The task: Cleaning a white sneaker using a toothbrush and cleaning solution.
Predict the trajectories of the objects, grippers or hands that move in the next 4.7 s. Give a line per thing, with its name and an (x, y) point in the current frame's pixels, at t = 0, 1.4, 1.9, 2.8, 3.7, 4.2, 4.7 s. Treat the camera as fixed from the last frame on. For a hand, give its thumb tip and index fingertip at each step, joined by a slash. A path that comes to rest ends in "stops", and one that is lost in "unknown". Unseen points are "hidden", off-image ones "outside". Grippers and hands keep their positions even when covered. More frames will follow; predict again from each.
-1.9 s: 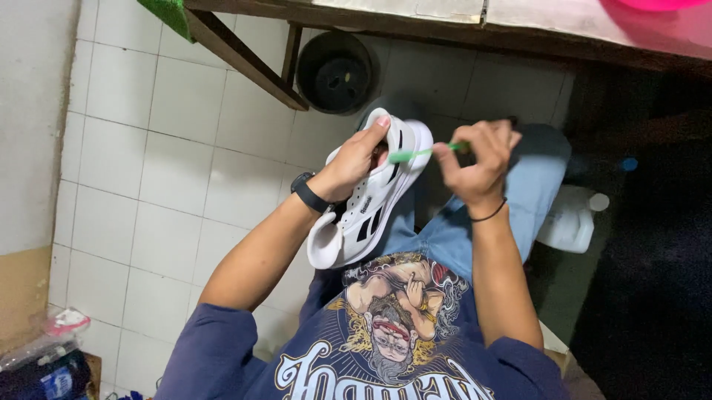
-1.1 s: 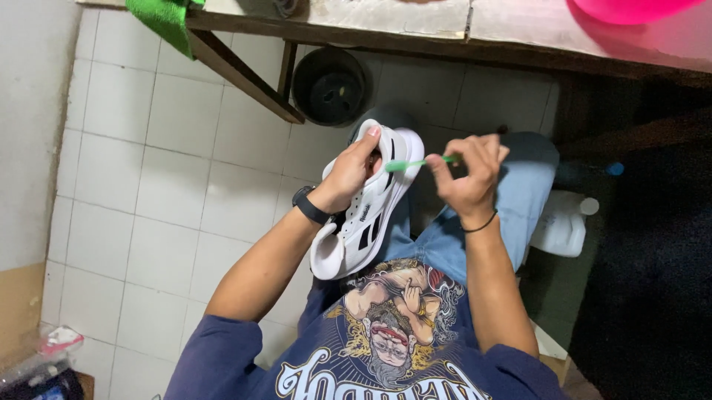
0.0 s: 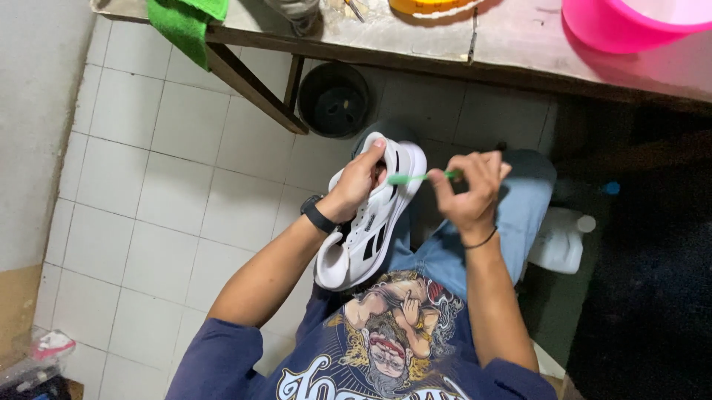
green toothbrush: (432, 176) (408, 193) (417, 182) (397, 199) (427, 175) (414, 185) outside
left hand: (380, 144)/(385, 173) (374, 143)/(380, 174) (370, 144)/(377, 176) (371, 144)/(378, 173) (373, 145)/(380, 172) (373, 143)/(379, 164) (367, 172)/(368, 205)
right hand: (422, 177)/(441, 180) (407, 186)/(428, 186) (411, 180)/(430, 182) (402, 186)/(422, 186) (422, 169)/(439, 172) (417, 168)/(434, 168) outside

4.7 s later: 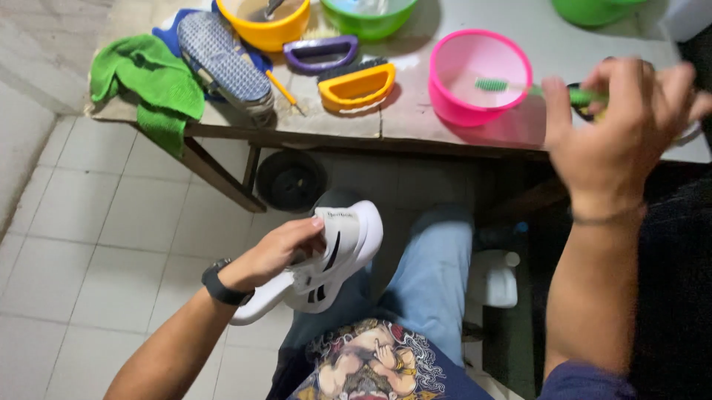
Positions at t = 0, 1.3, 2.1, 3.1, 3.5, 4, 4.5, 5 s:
white Reebok sneaker: (329, 259) (322, 260) (331, 271) (339, 277) (337, 273) (336, 269) (342, 259) (344, 267)
green toothbrush: (542, 91) (403, 246) (398, 250) (401, 250) (387, 268) stops
left hand: (321, 219)/(325, 248) (318, 209)/(327, 271) (321, 215)/(342, 271) (325, 239)/(360, 265) (325, 235)/(365, 262) (327, 231)/(368, 256) (337, 212)/(354, 256) (335, 213)/(366, 254)
right hand: (540, 87)/(582, 96) (402, 237)/(436, 232) (390, 247)/(420, 242) (393, 252)/(416, 245) (387, 258)/(411, 252) (387, 255)/(411, 248) (393, 258)/(418, 244) (390, 254)/(415, 239)

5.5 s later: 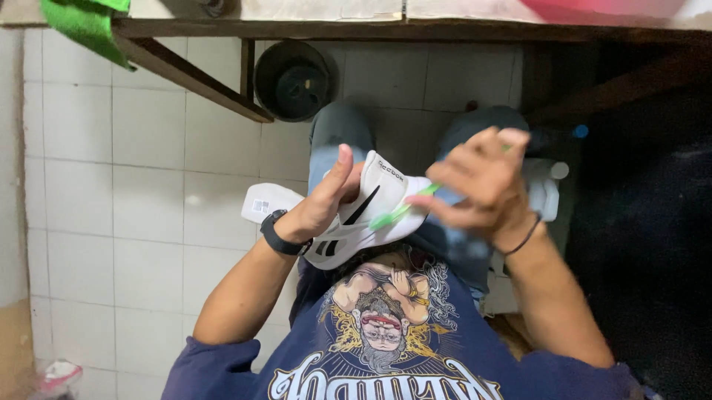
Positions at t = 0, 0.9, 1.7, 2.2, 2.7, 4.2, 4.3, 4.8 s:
white Reebok sneaker: (356, 217) (359, 221) (357, 228) (357, 231) stops
green toothbrush: (412, 204) (439, 175) (424, 205) (414, 211) (418, 204) (436, 182) (410, 213) (417, 213)
left hand: (346, 149)/(379, 199) (346, 167)/(397, 191) (342, 167)/(397, 198) (352, 175)/(398, 199) (365, 175)/(401, 213) (355, 180)/(398, 204) stops
right hand: (416, 195)/(444, 168) (423, 180)/(452, 167) (419, 194)/(444, 180) (408, 202)/(438, 186) (410, 197)/(443, 180) (420, 185)/(452, 171) (407, 201)/(436, 183) (415, 201)/(446, 186)

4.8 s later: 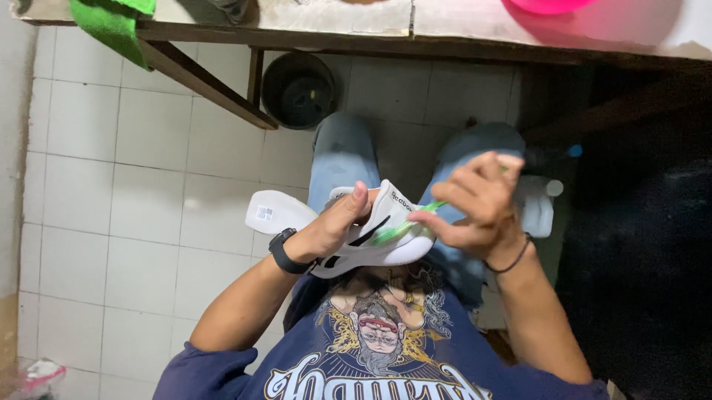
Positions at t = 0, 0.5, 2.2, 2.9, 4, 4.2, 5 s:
white Reebok sneaker: (360, 238) (357, 238) (356, 182) (320, 206) (348, 219) (348, 223) (353, 222)
green toothbrush: (416, 218) (420, 217) outside hidden (426, 171) (417, 179) (426, 172)
left hand: (359, 189)/(396, 215) (353, 188)/(391, 219) (333, 113)/(346, 168) (292, 132)/(326, 197) (331, 156)/(390, 218) (336, 157)/(382, 227) (342, 161)/(390, 223)
right hand: (414, 205)/(445, 192) (416, 204)/(444, 193) outside unknown

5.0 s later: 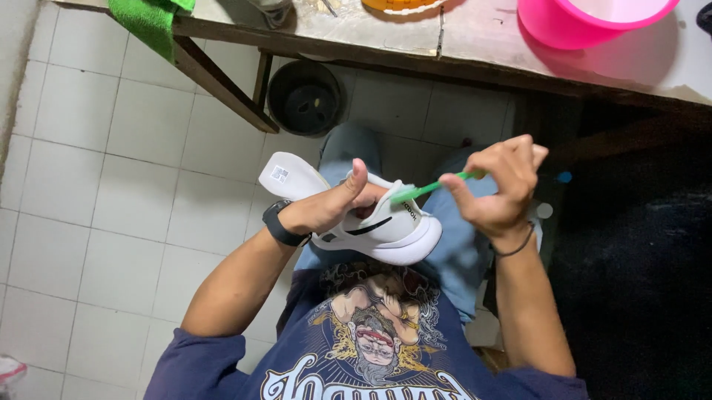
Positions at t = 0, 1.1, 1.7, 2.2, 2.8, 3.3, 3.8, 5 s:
white Reebok sneaker: (365, 227) (359, 231) (366, 224) (376, 220) (380, 217) (378, 213) stops
green toothbrush: (439, 184) (409, 208) (444, 183) (446, 184) (420, 206) (420, 203) (416, 202) (444, 175)
left hand: (362, 166)/(399, 231) (357, 173)/(393, 231) (371, 163)/(393, 231) (381, 159)/(406, 220) (377, 152)/(421, 207) (376, 153)/(418, 200) (370, 140)/(408, 198) (370, 145)/(404, 205)
right hand: (433, 183)/(457, 180) (413, 194)/(436, 190) (434, 182)/(460, 183) (442, 181)/(471, 179) (431, 190)/(455, 186) (433, 184)/(456, 183) (431, 184)/(455, 184) (443, 170)/(470, 173)

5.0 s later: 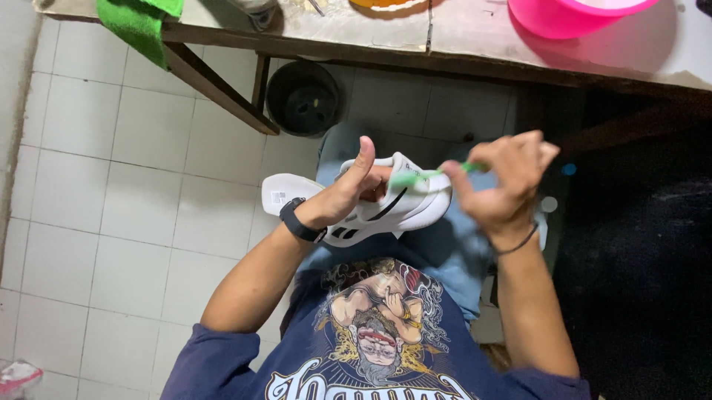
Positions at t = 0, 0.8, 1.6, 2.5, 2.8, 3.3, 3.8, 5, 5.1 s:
white Reebok sneaker: (373, 211) (367, 222) (365, 224) (372, 218) (372, 220) (371, 219) stops
green toothbrush: (439, 173) (426, 196) (414, 213) (450, 177) (436, 190) (445, 180) (442, 171) (427, 182) (425, 186)
left hand: (363, 146)/(401, 205) (356, 155)/(386, 219) (359, 162)/(384, 224) (367, 162)/(384, 218) stops
right hand: (438, 168)/(465, 170) (430, 177)/(456, 182) (422, 192)/(449, 193) (441, 171)/(469, 171) (432, 180)/(463, 178) (438, 177)/(465, 176) (433, 170)/(459, 172) (420, 175)/(448, 175) (423, 175)/(452, 174)

